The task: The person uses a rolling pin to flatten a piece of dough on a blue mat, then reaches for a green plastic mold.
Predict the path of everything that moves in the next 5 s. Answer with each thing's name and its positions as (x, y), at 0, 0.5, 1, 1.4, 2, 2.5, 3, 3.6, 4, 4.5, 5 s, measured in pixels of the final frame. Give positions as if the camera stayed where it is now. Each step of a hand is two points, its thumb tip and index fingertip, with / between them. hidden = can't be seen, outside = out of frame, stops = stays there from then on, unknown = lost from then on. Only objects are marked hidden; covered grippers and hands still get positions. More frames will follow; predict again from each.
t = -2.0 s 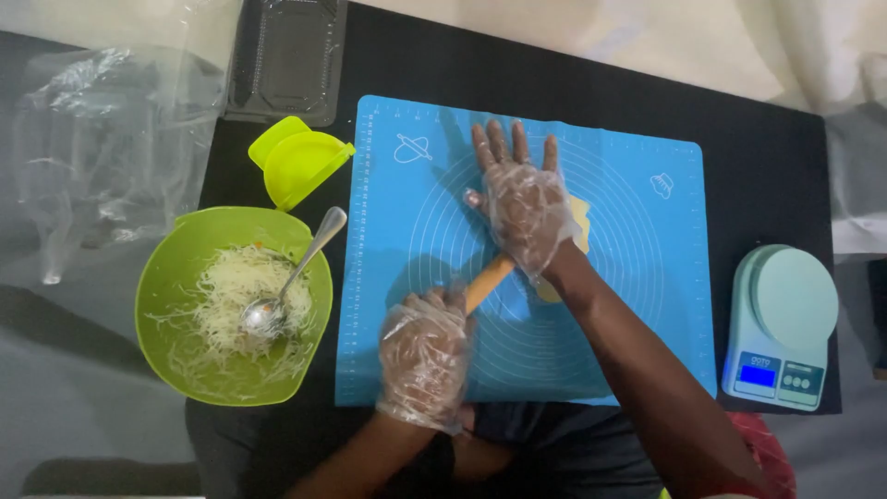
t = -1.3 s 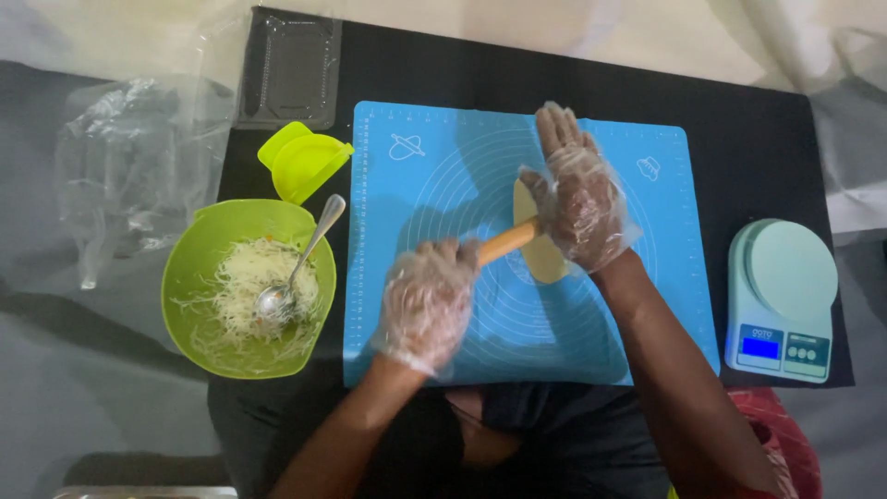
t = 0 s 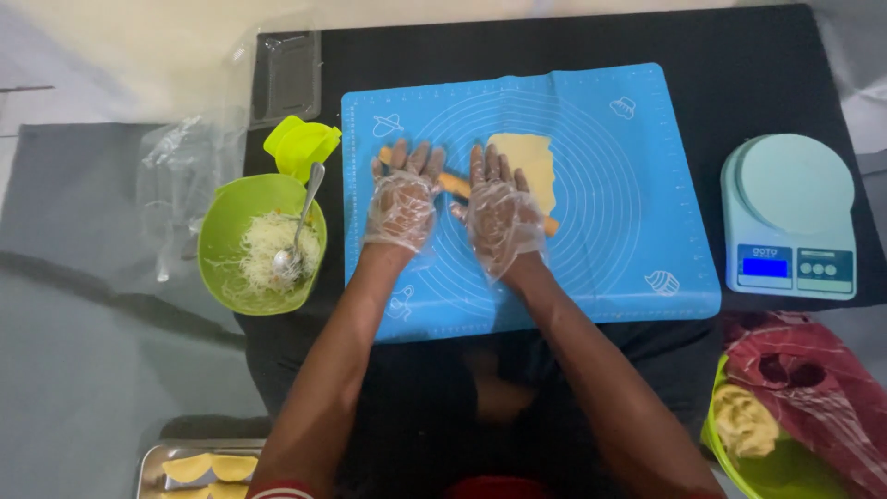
wooden rolling pin: (466, 190) (465, 189) (457, 195) (498, 214) (472, 262) (494, 284) (499, 263) (506, 275) (574, 272) (602, 269) (564, 263)
left hand: (440, 188)/(441, 153) (425, 198)/(434, 157) (416, 206)/(430, 171) (461, 239)/(441, 239) (462, 289)/(447, 255) (467, 321)/(473, 271) (466, 328)/(473, 284) (529, 392)/(503, 287) (584, 370)/(598, 329) (540, 261)/(553, 219) (584, 193)/(573, 146)
right hand: (444, 211)/(475, 147) (472, 226)/(491, 175) (521, 230)/(509, 199) (558, 184)/(557, 194) (468, 196)/(468, 142) (506, 235)/(503, 185) (527, 222)/(529, 179) (476, 220)/(480, 171) (612, 239)/(606, 204) (608, 308)/(625, 306) (566, 265)/(591, 296)

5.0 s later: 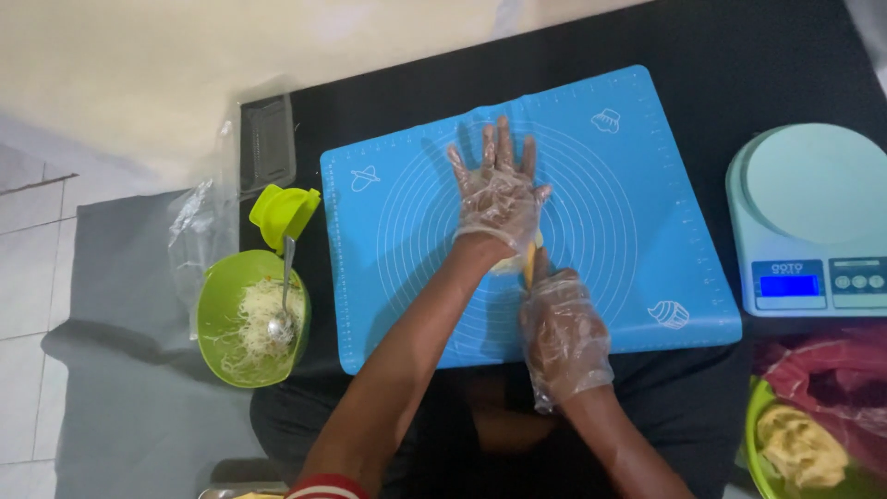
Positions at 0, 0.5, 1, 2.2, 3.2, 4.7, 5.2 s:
wooden rolling pin: (531, 261) (543, 258) (539, 271) (559, 257) (549, 258) (508, 271) (545, 285)
left hand: (549, 182)/(530, 132) (569, 164)/(561, 110) (570, 160)/(551, 107) (595, 122)/(583, 72) (613, 141)/(606, 89) (520, 195)/(516, 154) (596, 201)/(605, 146)
right hand: (528, 263)/(558, 294) (543, 269)/(575, 313) (545, 305)/(563, 270) (563, 281)/(591, 316) (550, 295)/(571, 257) (534, 303)/(550, 313) (554, 331)/(565, 291)

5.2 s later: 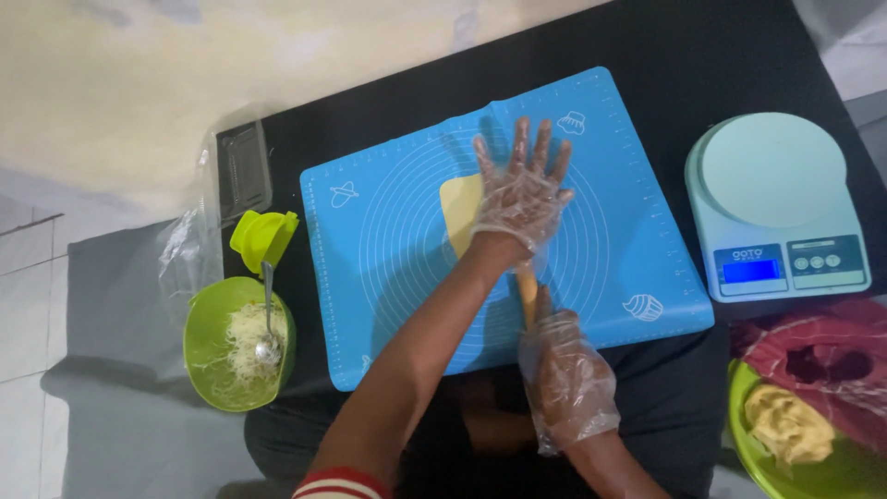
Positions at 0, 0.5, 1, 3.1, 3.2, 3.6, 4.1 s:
wooden rolling pin: (527, 281) (509, 280) (517, 287) (504, 278) (512, 279) (545, 284) (522, 293)
left hand: (571, 193)/(574, 136) (516, 183)/(507, 134) (542, 202)/(541, 150) (527, 196)/(523, 140) (544, 194)/(537, 140) (633, 196)/(630, 134) (543, 204)/(520, 159)
right hand: (539, 327)/(546, 286) (516, 336)/(536, 298) (516, 345)/(536, 301) (542, 338)/(531, 301) (544, 347)/(538, 331) (558, 349)/(566, 318) (537, 343)/(534, 304)

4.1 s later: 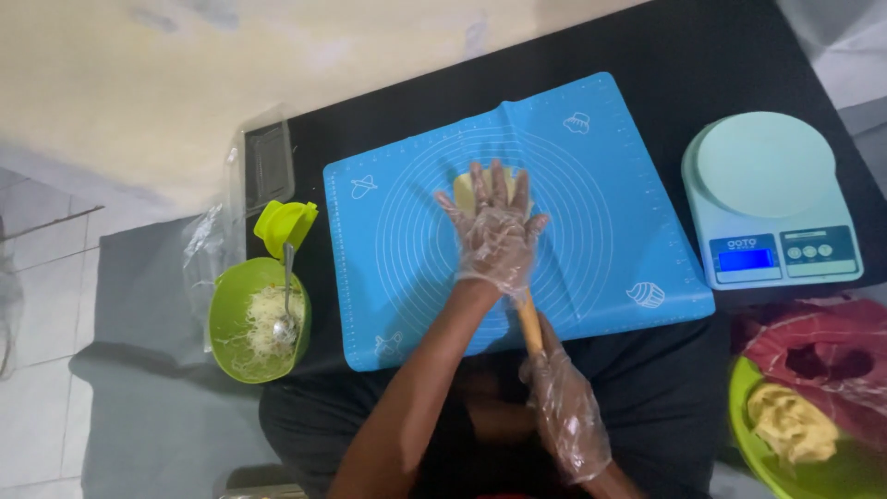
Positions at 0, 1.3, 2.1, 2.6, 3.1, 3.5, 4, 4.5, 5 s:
wooden rolling pin: (524, 301) (485, 280) (493, 250) (476, 254) (437, 241) (480, 240) (458, 247) (480, 249) (460, 252)
left hand: (546, 215)/(524, 170) (493, 308)/(490, 301) (487, 293)/(475, 267) (488, 300)/(478, 276) (468, 277)/(461, 252) (474, 283)/(467, 257) (470, 283)/(466, 257) (474, 288)/(472, 261) (466, 291)/(467, 264)
right hand: (538, 349)/(536, 312) (505, 358)/(493, 352) (469, 195)/(454, 156) (422, 198)/(401, 143) (365, 156)/(362, 100) (455, 175)/(451, 126) (406, 178)/(396, 124) (445, 171)/(446, 111) (409, 196)/(401, 137)

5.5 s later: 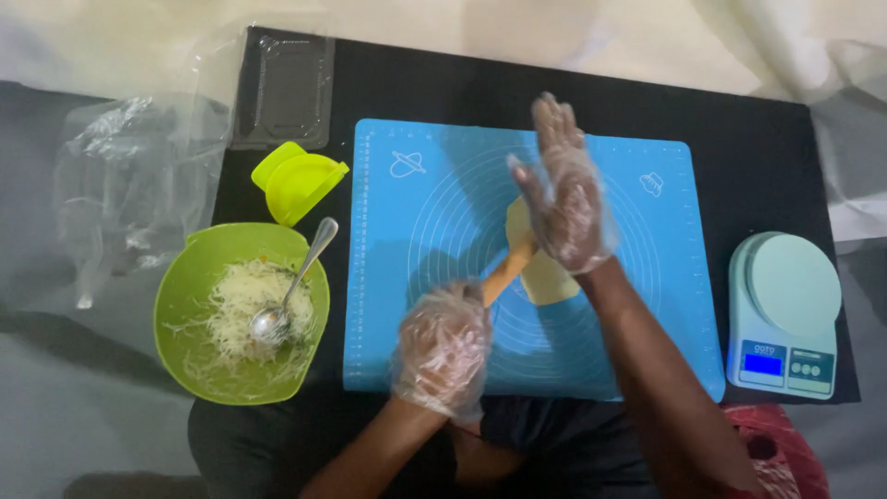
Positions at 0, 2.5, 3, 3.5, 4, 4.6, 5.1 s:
wooden rolling pin: (498, 280) (482, 286) (462, 226) (456, 214) (465, 249) (451, 201) (452, 217)
left hand: (471, 319)/(481, 291) (445, 288)/(465, 264) (447, 240)/(470, 205) (445, 220)/(459, 202) (453, 265)/(472, 233) (448, 192)/(462, 156) (447, 189)/(431, 151)
right hand: (500, 166)/(530, 105) (575, 187)/(580, 165) (518, 167)/(541, 118) (503, 104)/(538, 61) (529, 198)/(561, 150) (497, 135)/(520, 88) (475, 176)/(495, 118)

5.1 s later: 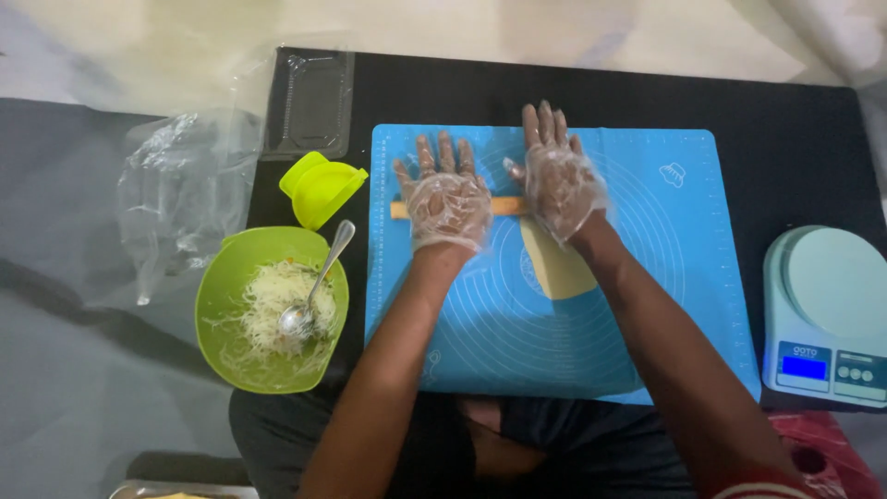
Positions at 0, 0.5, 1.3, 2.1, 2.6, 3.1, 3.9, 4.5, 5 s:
wooden rolling pin: (485, 207) (487, 224) (510, 260) (510, 323) (511, 301) (530, 345) (599, 353) (580, 358) (601, 349)
left hand: (479, 178)/(463, 141) (473, 196)/(459, 157) (454, 232)/(440, 193) (469, 333)/(460, 283) (487, 328)/(476, 305) (522, 368)/(518, 337) (614, 388)/(619, 380) (619, 406)/(622, 420) (634, 412)/(631, 416)
right hand: (508, 165)/(528, 104) (507, 206)/(531, 161) (503, 260)/(530, 210) (500, 374)/(512, 321) (604, 271)/(617, 233) (545, 306)/(565, 245) (561, 242)/(556, 201) (491, 278)/(502, 209) (553, 227)/(574, 170)

